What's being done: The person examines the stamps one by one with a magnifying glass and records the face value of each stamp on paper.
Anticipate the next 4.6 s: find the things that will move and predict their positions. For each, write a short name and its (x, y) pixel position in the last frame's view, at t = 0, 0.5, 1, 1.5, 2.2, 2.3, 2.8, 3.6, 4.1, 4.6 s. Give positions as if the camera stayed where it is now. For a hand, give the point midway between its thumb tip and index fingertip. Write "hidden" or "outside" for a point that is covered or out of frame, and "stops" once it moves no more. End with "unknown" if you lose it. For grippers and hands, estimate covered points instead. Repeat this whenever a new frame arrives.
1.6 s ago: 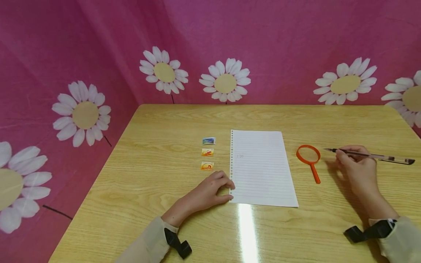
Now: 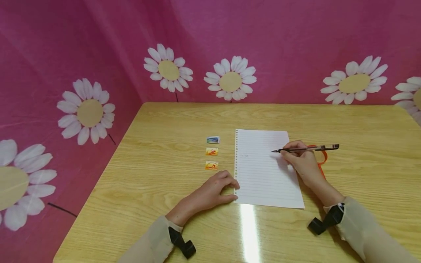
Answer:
black ballpoint pen: (305, 149) (293, 151) (290, 148) stops
right hand: (282, 149) (272, 149) (268, 151) stops

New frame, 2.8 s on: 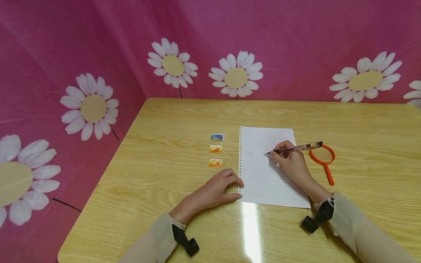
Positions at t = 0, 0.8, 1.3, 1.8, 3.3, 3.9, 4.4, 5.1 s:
black ballpoint pen: (293, 149) (293, 148) (296, 148) (295, 149) (297, 148) (306, 149) (319, 153) (350, 156)
right hand: (273, 152) (273, 151) (275, 151) (275, 151) (275, 150) (281, 149) (292, 151) (316, 150)

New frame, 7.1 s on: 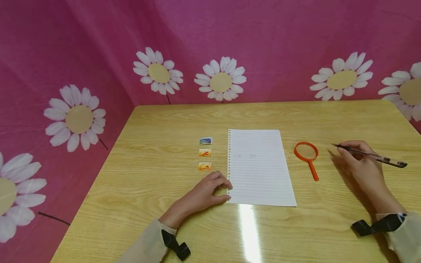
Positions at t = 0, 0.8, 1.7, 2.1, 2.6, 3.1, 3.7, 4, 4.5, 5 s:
black ballpoint pen: (368, 154) (362, 156) (337, 157) (335, 161) (332, 164) (334, 165) (339, 166) stops
left hand: (233, 191) (232, 191) (233, 191) (233, 191) (232, 191) (232, 190) (227, 176) (216, 160) (206, 148) (206, 141)
right hand: (336, 146) (344, 143) (337, 144) (330, 146) (321, 151) (321, 151) (322, 149) (321, 153) (319, 160) (315, 169)

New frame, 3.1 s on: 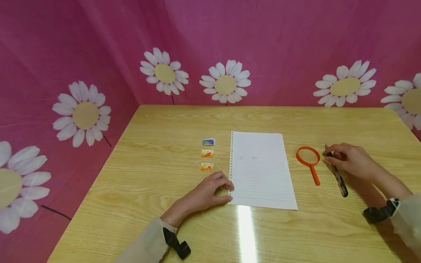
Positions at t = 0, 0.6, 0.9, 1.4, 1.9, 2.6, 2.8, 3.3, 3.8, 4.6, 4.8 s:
left hand: (234, 191) (229, 177) (219, 161) (209, 148) (209, 142) stops
right hand: (323, 155) (324, 154) (323, 158) (321, 164) (317, 173) (312, 176) (313, 176) (316, 173) (321, 172) (319, 166) (316, 165)

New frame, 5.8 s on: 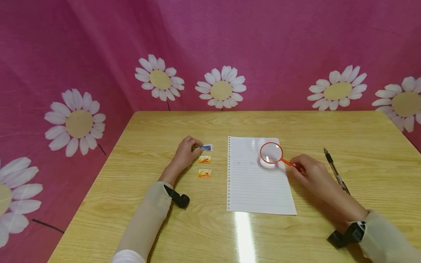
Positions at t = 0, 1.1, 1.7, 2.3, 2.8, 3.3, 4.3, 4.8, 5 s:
orange-red magnifying glass: (280, 159) (254, 157) (245, 157) (236, 154) (229, 151) (223, 150) stops
right hand: (289, 165) (264, 163) (255, 162) (248, 158) (240, 154) (235, 152) stops

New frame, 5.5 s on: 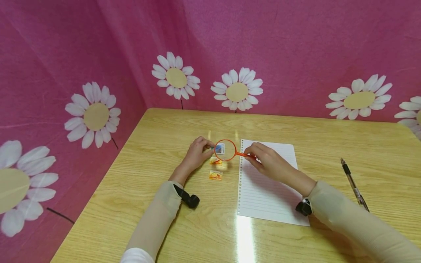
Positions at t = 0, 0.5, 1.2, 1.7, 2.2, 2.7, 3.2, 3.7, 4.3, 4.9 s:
orange-red magnifying glass: (234, 153) (237, 152) (246, 153) (258, 152) (272, 152) (288, 153) (305, 156) (321, 159) (331, 159) (333, 167)
right hand: (248, 156) (250, 155) (259, 156) (270, 156) (283, 157) (299, 159) (316, 163) (332, 166) (337, 168) (337, 173)

